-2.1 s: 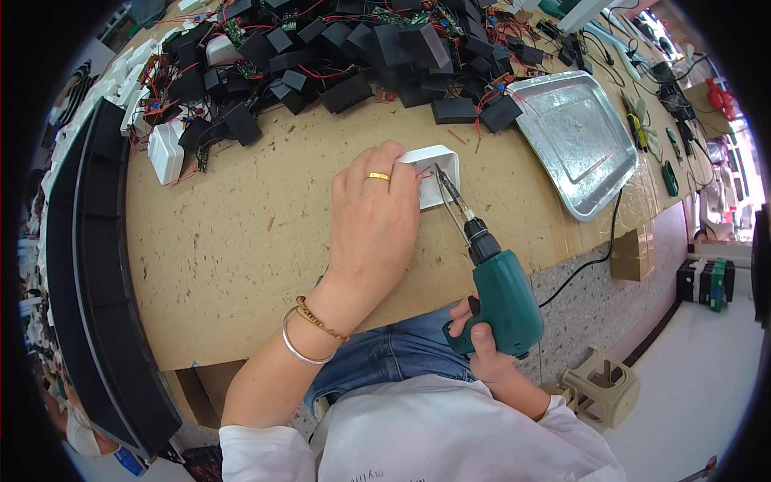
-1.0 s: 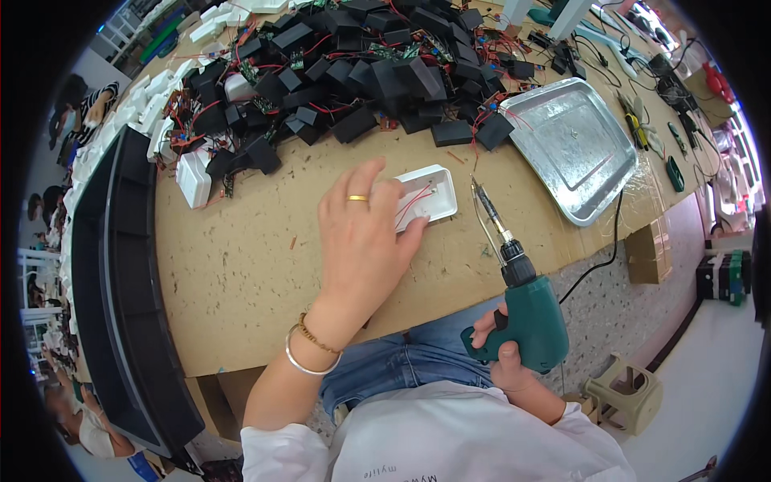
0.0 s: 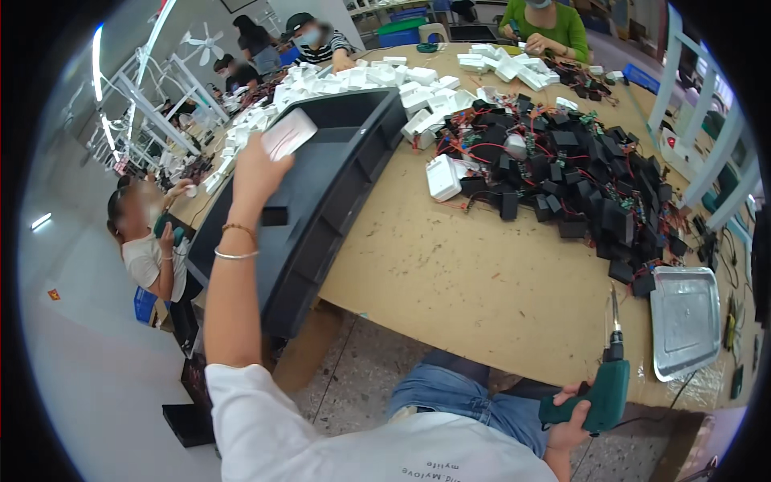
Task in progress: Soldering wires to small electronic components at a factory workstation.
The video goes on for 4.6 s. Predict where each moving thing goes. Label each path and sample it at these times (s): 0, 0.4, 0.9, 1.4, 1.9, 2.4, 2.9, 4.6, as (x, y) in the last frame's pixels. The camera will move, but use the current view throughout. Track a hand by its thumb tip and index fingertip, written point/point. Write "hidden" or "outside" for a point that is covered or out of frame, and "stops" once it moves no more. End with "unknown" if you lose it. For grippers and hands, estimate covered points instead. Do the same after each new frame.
green soldering gun: (607, 388) (605, 388) (607, 396) (617, 402) (616, 398) (613, 387) (610, 387) (631, 363)
white plastic case: (288, 134) (301, 219) (301, 219) (301, 219) (301, 219) (301, 219) (301, 219) hidden
white plastic case: (442, 178) (442, 178) (457, 185) (550, 269) stops
black module with wired circuit board: (275, 216) (281, 247) (281, 247) (281, 247) (281, 247) (281, 247) (281, 247) hidden
black module with wired circuit board: (473, 188) (473, 188) (473, 188) (473, 188) (470, 182) (458, 231) (471, 243) hidden
left hand: (292, 158)/(269, 142) (427, 147)/(397, 138) (456, 189)/(451, 168) (550, 235)/(542, 224) (459, 151)/(463, 140) (450, 167)/(458, 176) (474, 189)/(492, 188) (547, 355)/(540, 361)
right hand: (586, 401)/(589, 377) (580, 400)/(587, 376) (580, 405)/(588, 379) (591, 412)/(599, 385) (591, 408)/(599, 384) (587, 400)/(594, 375) (584, 400)/(592, 374) (575, 374)/(603, 348)

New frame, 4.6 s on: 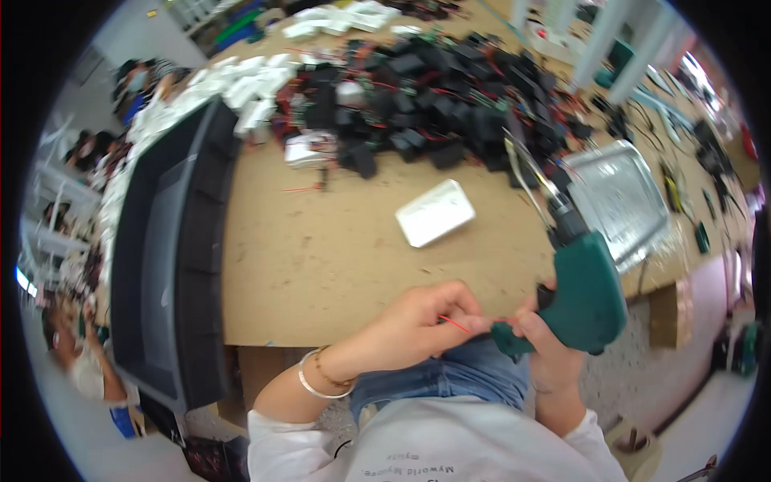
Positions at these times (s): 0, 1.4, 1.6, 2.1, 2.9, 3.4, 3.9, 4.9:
green soldering gun: (584, 283) (570, 352) (556, 350) (551, 331) (556, 327) (561, 325) stops
white plastic case: (435, 213) (479, 237) stops
left hand: (478, 316)/(473, 323) (462, 254)/(458, 250) (464, 256)/(461, 252) stops
right hand: (522, 320)/(543, 277) (530, 373)/(537, 340) (520, 367)/(530, 336) (520, 353)/(524, 338) (530, 350)/(528, 339) (536, 350)/(534, 327) stops

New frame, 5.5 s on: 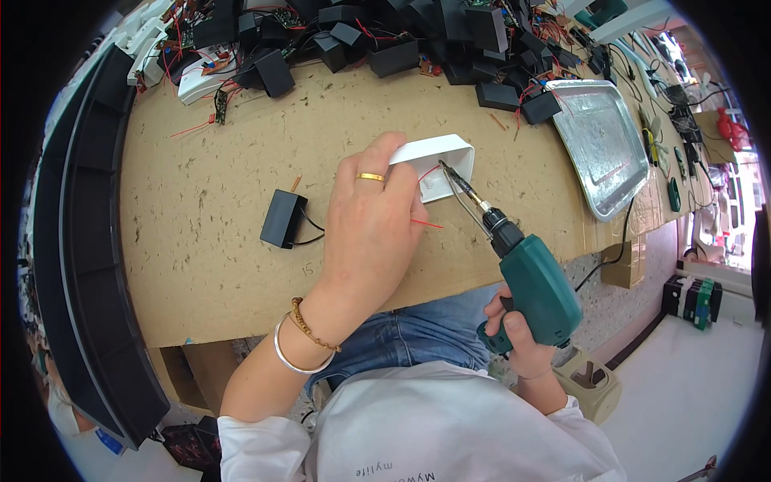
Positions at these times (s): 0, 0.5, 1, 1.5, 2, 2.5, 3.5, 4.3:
green soldering gun: (538, 283) (541, 285) (545, 290) (556, 302) (557, 302) (557, 300) (543, 300) (534, 279)
left hand: (408, 193)/(406, 188) (408, 191)/(405, 188) (408, 192)/(406, 187) (416, 200)/(417, 185) (397, 222)/(383, 200) (410, 212)/(400, 205) (413, 180)/(414, 166) (417, 182)/(417, 165)
right hand: (507, 319)/(498, 286) (507, 321)/(500, 290) (513, 328)/(504, 290) (524, 340)/(513, 297) (527, 339)/(517, 296) (526, 334)/(515, 294) (509, 336)/(503, 297) (499, 317)/(493, 277)

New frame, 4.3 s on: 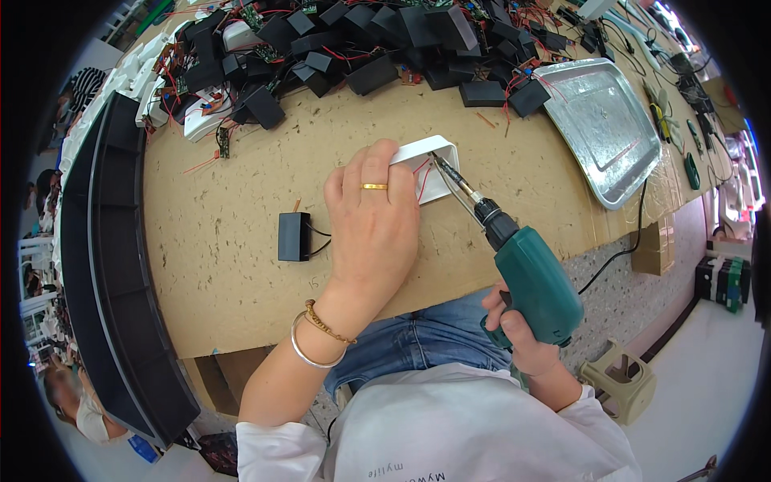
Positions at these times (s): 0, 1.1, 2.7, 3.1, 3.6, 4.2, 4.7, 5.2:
green soldering gun: (537, 277) (533, 272) (566, 305) (563, 303) (566, 284) (551, 251) (547, 256) (542, 260)
white plastic case: (424, 169) (427, 168) (426, 168) (422, 168) (390, 161) (97, 293) stops
white plastic case: (206, 118) (206, 118) (206, 118) (206, 118) (206, 118) (206, 118) (217, 115) (200, 165)
black module with wired circuit board: (294, 236) (294, 236) (295, 235) (299, 236) (273, 238) (106, 321) (98, 329) (98, 329)
left hand: (409, 192)/(404, 177) (407, 183)/(403, 174) (409, 180)/(401, 173) (408, 189)/(400, 175) (364, 196)/(329, 149) (68, 260)/(65, 271) (223, 129)/(202, 104) (197, 174)/(192, 170)
right hand: (500, 319)/(497, 278) (495, 309)/(497, 280) (532, 350)/(521, 290) (532, 343)/(523, 289) (542, 322)/(530, 274) (528, 287)/(517, 257) (522, 294)/(513, 262) (517, 299)/(507, 263)

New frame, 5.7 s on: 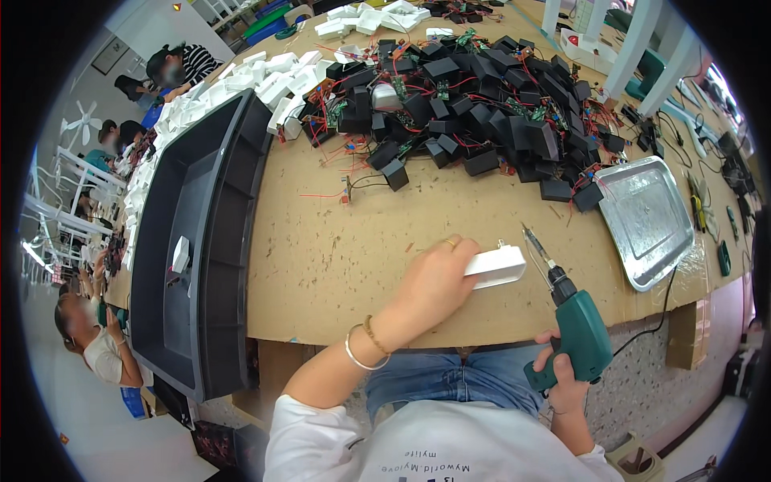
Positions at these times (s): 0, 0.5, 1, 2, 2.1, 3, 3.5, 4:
green soldering gun: (582, 329) (590, 331) (594, 331) (604, 301) (612, 308) (616, 301) (610, 302) (612, 307)
white plastic case: (494, 266) (475, 242) (475, 242) (475, 242) (475, 242) (475, 242) (475, 242) (491, 243)
black module with wired circuit board: (395, 176) (398, 175) (364, 209) hidden hidden (435, 304) (437, 305) hidden
left hand: (478, 274)/(469, 253) (337, 175)/(342, 184) (339, 162)/(362, 172) (498, 326)/(509, 311) (493, 325)/(506, 306) (438, 232)/(438, 222) (457, 231)/(451, 229) (489, 265)/(480, 261)
right hand: (559, 354)/(554, 328) (567, 357)/(563, 329) (567, 359)/(564, 323) (540, 325)/(560, 286) (545, 329)/(567, 288) (558, 318)/(576, 288) (556, 323)/(572, 291) (558, 327)/(574, 297)

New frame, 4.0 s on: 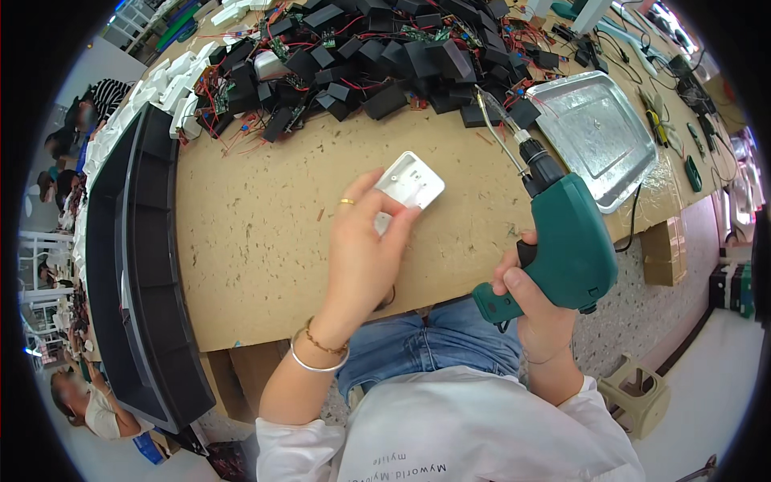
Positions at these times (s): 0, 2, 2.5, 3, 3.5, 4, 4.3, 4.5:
green soldering gun: (572, 237) (540, 325) (531, 309) (530, 305) (533, 299) (536, 293) stops
white plastic case: (408, 189) (439, 200) (444, 198) stops
left hand: (412, 215)/(400, 213) (431, 219)/(426, 214) (430, 215)/(425, 210) (431, 214)/(426, 207) stops
right hand: (509, 273)/(522, 232) (500, 341)/(513, 313) (491, 335)/(502, 307) (492, 332)/(503, 303) (495, 331)/(504, 300) (506, 325)/(504, 297) stops

